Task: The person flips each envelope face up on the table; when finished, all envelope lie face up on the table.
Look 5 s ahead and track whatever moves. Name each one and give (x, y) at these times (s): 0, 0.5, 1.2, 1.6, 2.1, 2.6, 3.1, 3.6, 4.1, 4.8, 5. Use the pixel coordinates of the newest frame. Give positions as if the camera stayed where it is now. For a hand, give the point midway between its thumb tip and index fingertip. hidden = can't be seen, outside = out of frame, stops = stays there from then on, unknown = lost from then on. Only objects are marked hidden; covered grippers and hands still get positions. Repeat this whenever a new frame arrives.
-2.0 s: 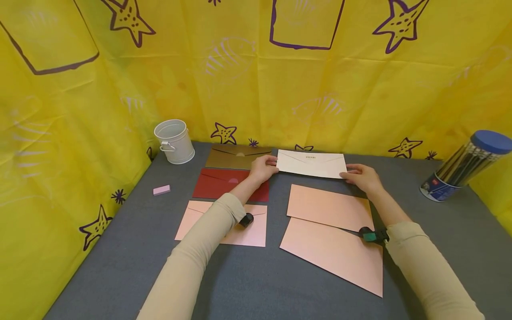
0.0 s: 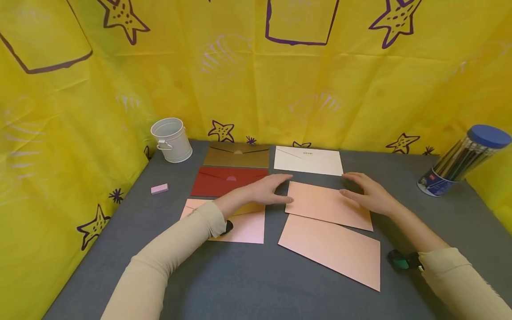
pink envelope: (328, 205) (328, 205) (328, 206) (329, 205) (330, 202) (331, 199) (333, 195) (332, 190) (331, 188) (328, 185) (325, 184)
left hand: (290, 188) (295, 202) (295, 203) (294, 205) (296, 206) (298, 201) (297, 194) (294, 186) (291, 182) (284, 186) (283, 183)
right hand: (342, 185) (344, 208) (344, 212) (345, 212) (347, 210) (351, 206) (356, 203) (357, 197) stops

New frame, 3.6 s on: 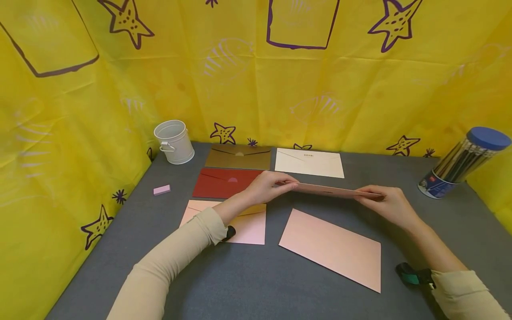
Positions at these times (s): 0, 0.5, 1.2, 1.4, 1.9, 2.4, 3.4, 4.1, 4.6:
pink envelope: (333, 191) (331, 189) (329, 187) (325, 185) (316, 184) (312, 189) stops
left hand: (294, 187) (291, 183) (284, 187) (284, 185) (275, 182) (274, 187) (276, 191) (289, 208) (295, 233)
right hand: (357, 198) (356, 194) (358, 198) (354, 197) (350, 193) (347, 193) (346, 196) (349, 202) (343, 226)

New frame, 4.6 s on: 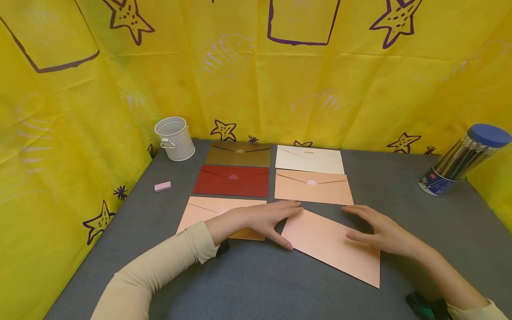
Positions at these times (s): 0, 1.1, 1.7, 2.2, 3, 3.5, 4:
pink envelope: (330, 244) (330, 245) (333, 243) (337, 239) (340, 227) (341, 223) (340, 219)
left hand: (295, 229) (294, 233) (295, 238) (298, 235) (301, 220) (300, 213) (296, 208)
right hand: (343, 223) (340, 251) (340, 249) (344, 244) (357, 237) (369, 237) (374, 223)

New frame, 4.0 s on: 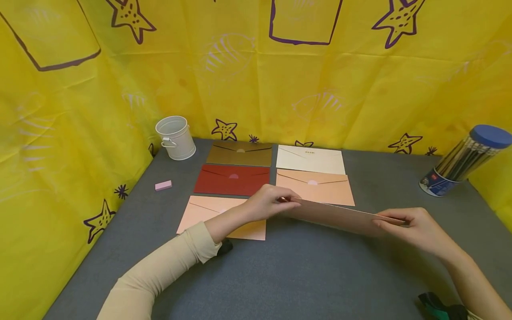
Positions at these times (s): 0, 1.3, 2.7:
pink envelope: (341, 220) (321, 222) (318, 225)
left hand: (297, 208) (279, 204) (274, 208)
right hand: (375, 224) (361, 213) (353, 217)

